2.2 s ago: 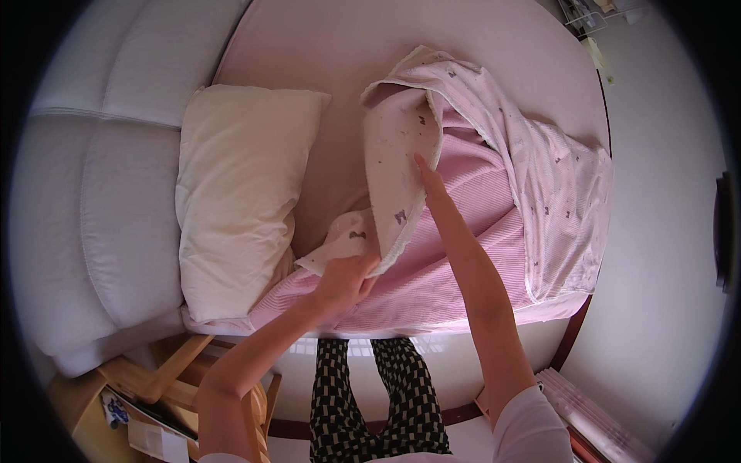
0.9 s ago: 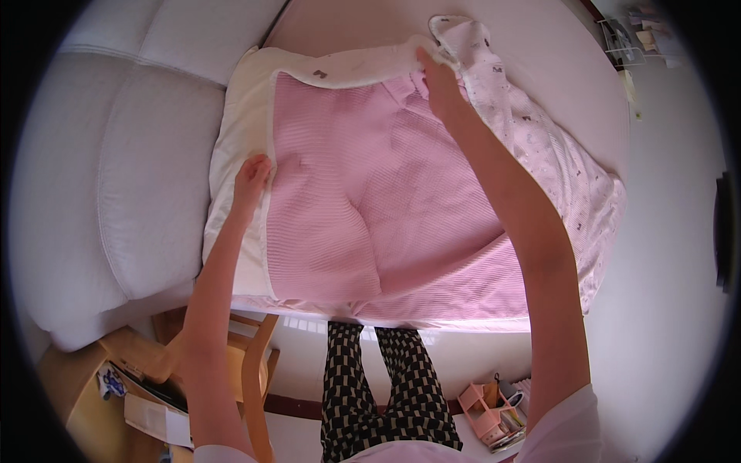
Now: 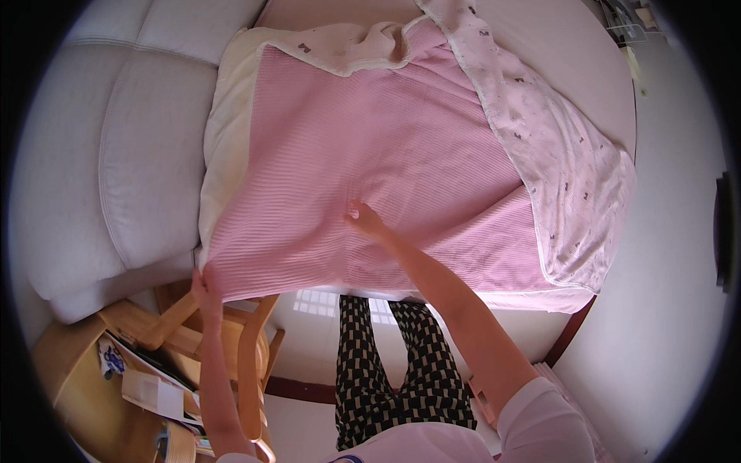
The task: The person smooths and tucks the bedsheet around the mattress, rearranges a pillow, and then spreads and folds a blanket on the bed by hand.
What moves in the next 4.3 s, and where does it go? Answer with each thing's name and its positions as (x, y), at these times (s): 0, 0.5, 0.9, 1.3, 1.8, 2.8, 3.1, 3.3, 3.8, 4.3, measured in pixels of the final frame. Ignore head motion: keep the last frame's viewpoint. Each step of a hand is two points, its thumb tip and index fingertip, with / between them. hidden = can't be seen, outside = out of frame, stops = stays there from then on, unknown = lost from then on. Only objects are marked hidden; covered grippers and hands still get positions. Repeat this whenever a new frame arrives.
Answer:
pink blanket with bow pattern: (405, 174) (420, 176) (430, 163) (430, 163) (419, 154) (429, 177) (440, 182) (466, 190) (448, 186) (402, 186)
left hand: (208, 268)/(210, 262) (199, 258)/(197, 267) (236, 204)/(224, 190) (397, 92)/(396, 64) (376, 59)/(375, 49) (395, 158)/(380, 137) (393, 160)/(383, 155) (357, 160)/(353, 158) (209, 277)/(204, 266) (292, 280)/(292, 276)
right hand: (343, 217)/(351, 202) (350, 232)/(353, 214) (420, 177)/(426, 168) (472, 136)/(477, 127) (482, 115)/(490, 108) (478, 281)/(480, 273) (480, 278)/(481, 271) (464, 287)/(461, 280) (395, 324)/(382, 319) (373, 268)/(365, 252)

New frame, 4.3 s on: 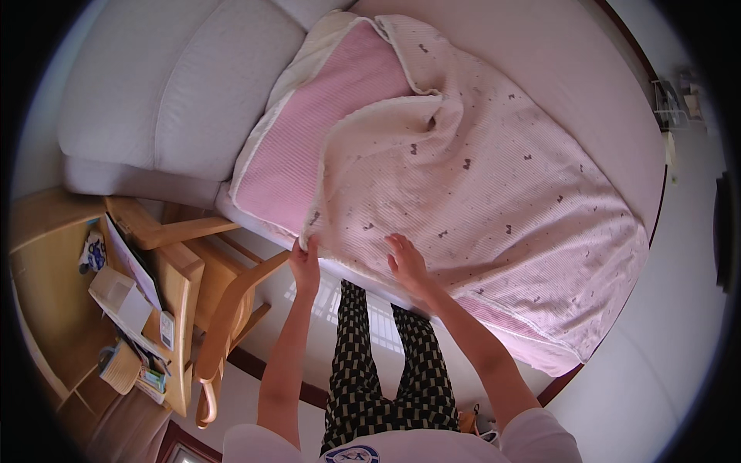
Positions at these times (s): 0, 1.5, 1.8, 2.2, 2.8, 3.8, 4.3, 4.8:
pink blanket with bow pattern: (440, 191) (386, 167) (385, 164) (391, 150) (410, 147) (440, 149) (437, 188) (437, 188)
left hand: (314, 238)/(315, 236) (255, 211)/(251, 209) (248, 209)/(244, 207) (273, 154)/(257, 143) (327, 111)/(309, 97) (328, 122)/(311, 109) (322, 113)/(304, 105) (288, 130)/(275, 118)
right hand: (392, 256)/(389, 238) (329, 102)/(321, 90) (359, 85)/(347, 73) (405, 47)/(405, 37) (384, 13)/(379, 8) outside (434, 37)/(437, 36) (485, 268)/(484, 267)

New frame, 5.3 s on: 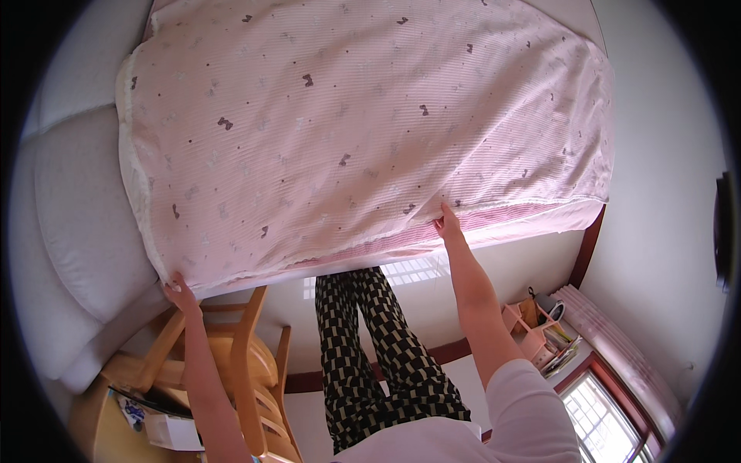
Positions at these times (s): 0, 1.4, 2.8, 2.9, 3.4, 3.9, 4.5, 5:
pink blanket with bow pattern: (353, 133) (341, 127) (338, 30) (341, 31) (351, 29) (351, 29) (341, 41) (331, 117)
left hand: (174, 272)/(165, 275) (147, 290)/(156, 281) (127, 24)/(129, 33) (129, 19)/(132, 26) (164, 42)/(154, 48) (131, 130)/(118, 142) (111, 125)/(117, 127) (57, 226)/(62, 214)
right hand: (441, 203)/(440, 207) (487, 219)/(479, 212) outside outside (468, 13)/(457, 12) (431, 102)/(429, 107) (453, 82)/(453, 84) (488, 199)/(485, 196)

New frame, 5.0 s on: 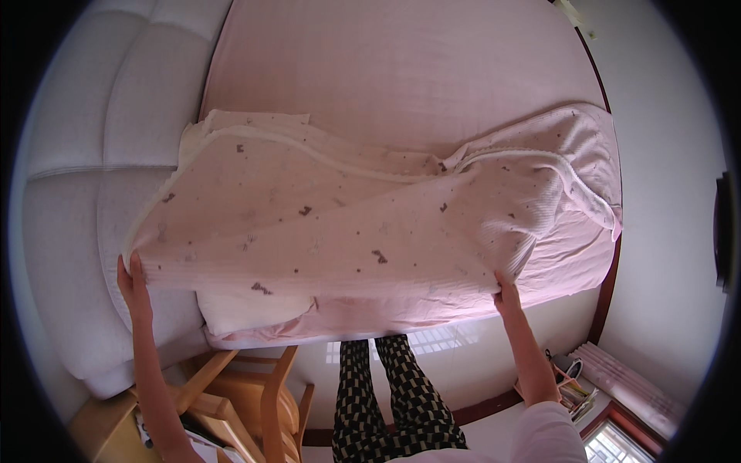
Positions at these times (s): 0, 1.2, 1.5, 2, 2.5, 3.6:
pink blanket with bow pattern: (376, 214) (390, 252) (383, 253) (380, 237) (368, 237) (365, 243)
left hand: (134, 257)/(136, 248) (224, 178)/(221, 157) (214, 180)/(214, 171) (157, 200)/(156, 194) (182, 198)/(178, 186) (148, 277)/(145, 270)
right hand: (497, 271)/(495, 269) (443, 194)/(437, 178) (445, 196)/(447, 196) (447, 154)/(451, 155) (428, 164)/(427, 154) (457, 168)/(453, 159)

